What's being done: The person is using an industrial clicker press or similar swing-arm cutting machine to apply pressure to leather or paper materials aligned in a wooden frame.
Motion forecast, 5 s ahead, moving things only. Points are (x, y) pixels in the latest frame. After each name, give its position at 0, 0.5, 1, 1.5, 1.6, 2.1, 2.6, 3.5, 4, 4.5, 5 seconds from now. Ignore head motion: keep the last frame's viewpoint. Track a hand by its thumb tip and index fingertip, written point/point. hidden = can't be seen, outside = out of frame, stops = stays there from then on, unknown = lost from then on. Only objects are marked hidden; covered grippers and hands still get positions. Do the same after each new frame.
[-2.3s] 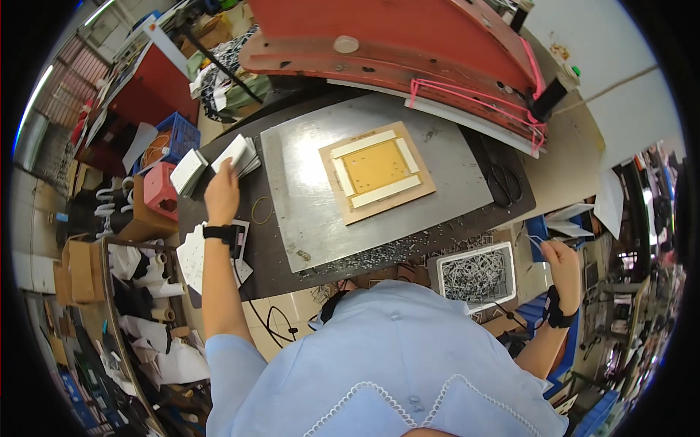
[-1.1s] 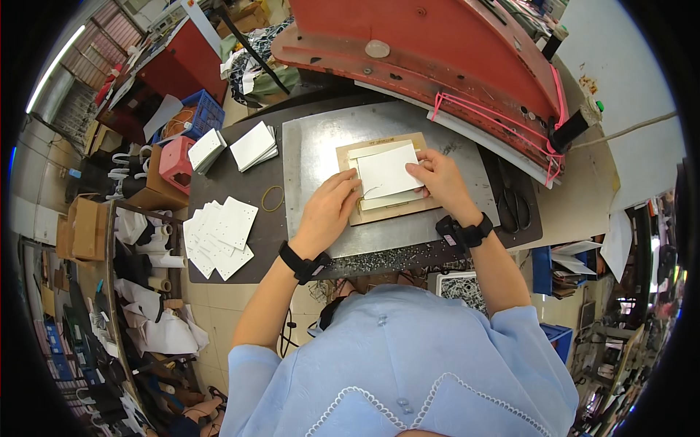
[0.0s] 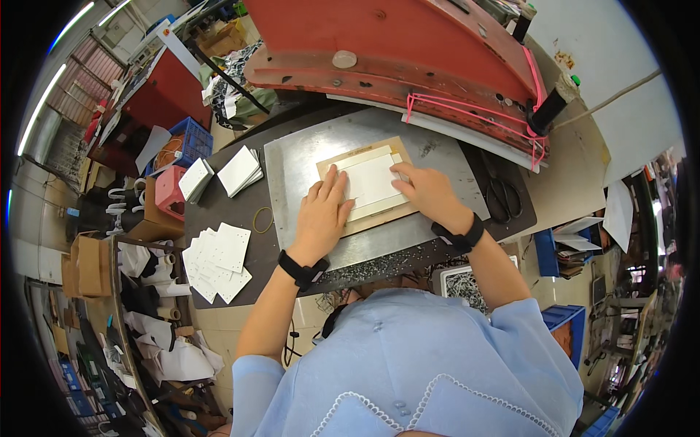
red press swing arm: (399, 55) (399, 55) (406, 76) (388, 124) (371, 135) (347, 142) (350, 148) (410, 95) (398, 56) stops
white rectangular sheet: (370, 180) (369, 185) (369, 185) (369, 185) (369, 185) (369, 185) (369, 185) (369, 185) (374, 176) (364, 168) (226, 216)
left hand: (348, 203)/(341, 175) (317, 232)/(319, 219) (386, 266)/(395, 243) (406, 344)/(391, 208) (256, 334)/(324, 237) (202, 293)/(238, 267) (193, 303)/(244, 275) (362, 209)/(358, 193) (362, 199)/(367, 178) (348, 194)/(362, 171) (232, 228)/(235, 214)
right hand: (399, 183)/(394, 173) (537, 98)/(548, 89) (514, 174)/(542, 135) (583, 105)/(567, 88) (573, 110)/(559, 88) (552, 142)/(525, 141) (554, 143)/(520, 119) (568, 174)/(509, 147) (453, 174)/(451, 158) (393, 165)/(387, 178) (395, 177)/(390, 178)

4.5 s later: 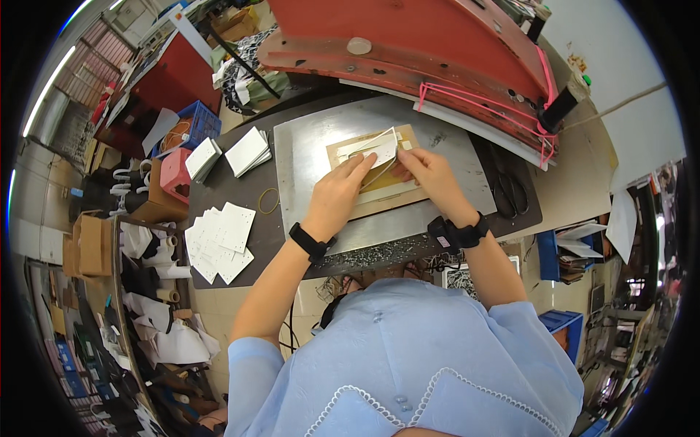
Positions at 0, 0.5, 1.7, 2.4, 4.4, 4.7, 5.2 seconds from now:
red press swing arm: (413, 46) (413, 46) (413, 46) (413, 46) (413, 46) (414, 42) (418, 61)
white rectangular sheet: (374, 152) (235, 190) (217, 239) stops
white rectangular sheet: hidden hidden (244, 145) (371, 199) (367, 173) stops
left hand: (356, 177)/(371, 155) (237, 204)/(241, 191) (257, 164)/(237, 152) (373, 226)/(362, 188) (313, 186)/(306, 162) (318, 208)/(321, 195) (374, 247)/(384, 234)
right hand: (404, 151)/(396, 165) (405, 163)/(399, 164) (489, 243)/(488, 231) (397, 193)/(395, 197) (533, 110)/(550, 103) (554, 88)/(561, 84) (531, 145)/(547, 123)

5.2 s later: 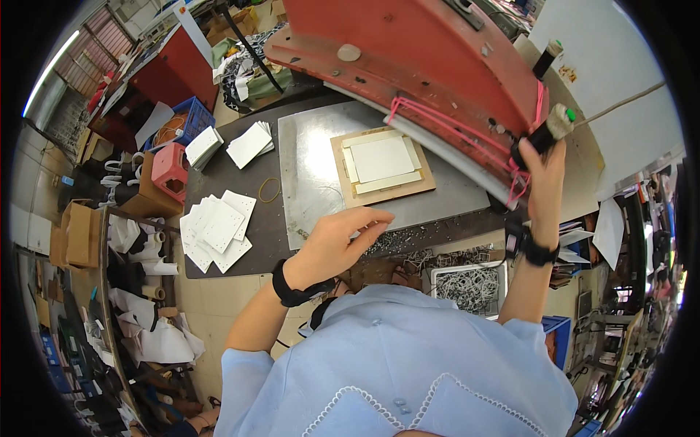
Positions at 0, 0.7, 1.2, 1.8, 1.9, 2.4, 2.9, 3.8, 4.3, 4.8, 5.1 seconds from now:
red press swing arm: (421, 66) (391, 109) (368, 120) (381, 124) (388, 117) (421, 93) (419, 54) stops
white rectangular sheet: (383, 158) (383, 158) (383, 158) (383, 158) (383, 158) (383, 158) (390, 155) (231, 197) stops
white rectangular sheet: hidden hidden hidden hidden hidden hidden hidden (248, 143) (254, 140) (238, 131) (331, 169)
left hand: (380, 230)/(389, 218) (243, 225)/(324, 202) (225, 227)/(267, 217) (223, 244)/(289, 218) (274, 254)/(319, 206) (384, 206)/(384, 180) (377, 176)/(372, 156) (229, 208)/(219, 189) (257, 160)/(241, 150) (240, 149)/(232, 155) (324, 204)/(303, 186)
right hand: (524, 142)/(539, 124) (574, 118)/(559, 94) (546, 136)/(528, 134) (564, 122)/(532, 101) (569, 113)/(539, 94) (555, 162)/(505, 134) (531, 139)/(555, 124) (422, 158)/(417, 155) (529, 259)/(534, 260) (487, 215)/(488, 205) (403, 196)/(391, 194)

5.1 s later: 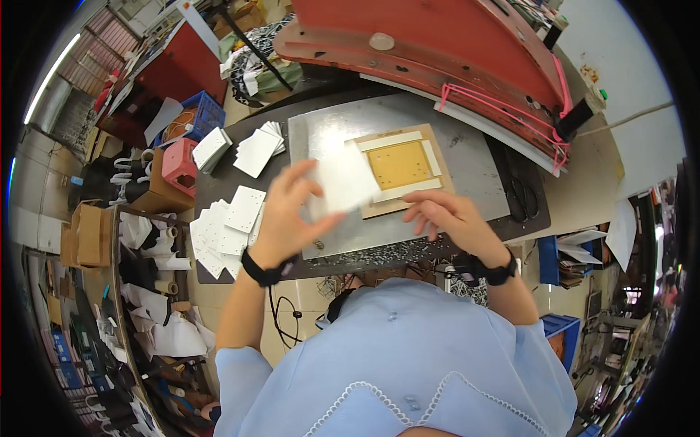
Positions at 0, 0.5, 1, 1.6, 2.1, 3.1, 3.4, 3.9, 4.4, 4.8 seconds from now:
red press swing arm: (432, 49) (432, 49) (432, 49) (432, 49) (432, 49) (436, 90) (415, 113) (385, 122) (387, 129) (426, 118)
white rectangular sheet: (345, 181) (410, 168) (399, 162) (398, 164) (400, 166) hidden hidden hidden hidden hidden
left hand: (338, 215)/(314, 197) (369, 191)/(366, 171) (375, 186)/(375, 165) (374, 190)/(374, 165) (322, 191)/(319, 173) (435, 265)/(442, 202) (347, 277)/(387, 206) (228, 263)/(273, 238) (214, 279)/(279, 250) (365, 329)/(387, 209)
right hand: (421, 209)/(408, 205) (432, 171)/(433, 181) (417, 163)/(419, 168) (427, 168)/(421, 161) (583, 110)/(601, 108) (609, 167)/(611, 147) (603, 120)/(581, 96) (584, 145)/(563, 144) (595, 153)/(551, 126) (612, 111)/(578, 93)

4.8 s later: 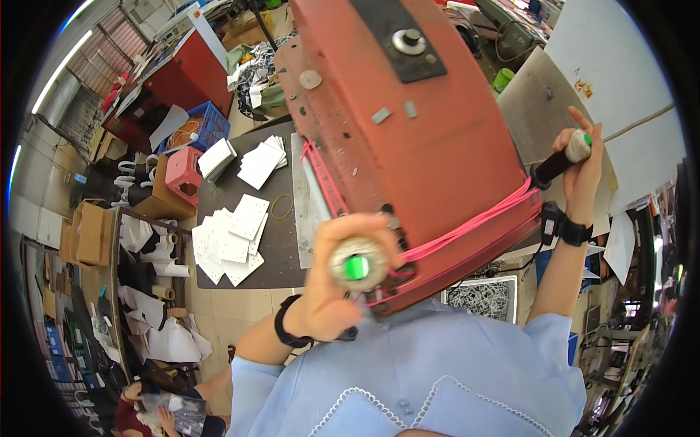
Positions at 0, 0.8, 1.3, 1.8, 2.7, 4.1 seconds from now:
red press swing arm: (421, 137) (435, 73) (432, 66) stops
white rectangular sheet: hidden (400, 178) (399, 179) (395, 179) (289, 139) (254, 223)
white rectangular sheet: hidden hidden hidden (259, 165) (259, 165) (407, 200)
left hand: (352, 319)/(377, 216) (395, 197)/(387, 178) (389, 195)/(391, 169) (400, 200)/(388, 174) (285, 166)/(280, 150) (371, 231)/(371, 208)
right hand: (600, 125)/(568, 109) (568, 142)/(571, 129) (421, 185)/(427, 186) (421, 182)/(428, 183) (434, 176)/(429, 172) (429, 200)/(427, 201)

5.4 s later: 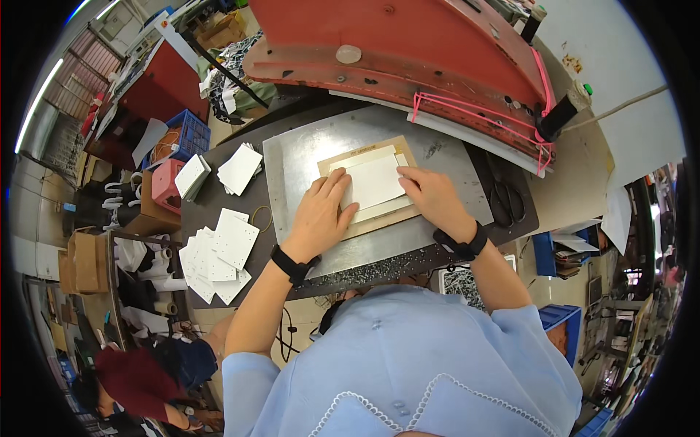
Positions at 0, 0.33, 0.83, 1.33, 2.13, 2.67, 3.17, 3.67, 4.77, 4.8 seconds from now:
red press swing arm: (405, 52) (405, 52) (405, 52) (405, 52) (405, 52) (407, 49) (405, 69) (405, 126) (358, 153) (361, 151)
left hand: (353, 207)/(346, 178) (334, 198)/(327, 172) (302, 226)/(303, 211) (349, 228)/(342, 197) (352, 231)/(345, 198) (336, 248)/(328, 214) (396, 291)/(404, 269) (417, 336)/(382, 238) (218, 321)/(259, 281) (217, 325)/(261, 281)
right hand: (405, 181)/(398, 171) (426, 162)/(429, 149) (565, 87)/(570, 83) (446, 195)/(448, 168) (394, 216)/(397, 184) (552, 95)/(564, 89) (530, 164)/(555, 134) (593, 114)/(581, 91) (576, 142)/(543, 126) (579, 140)/(545, 120)

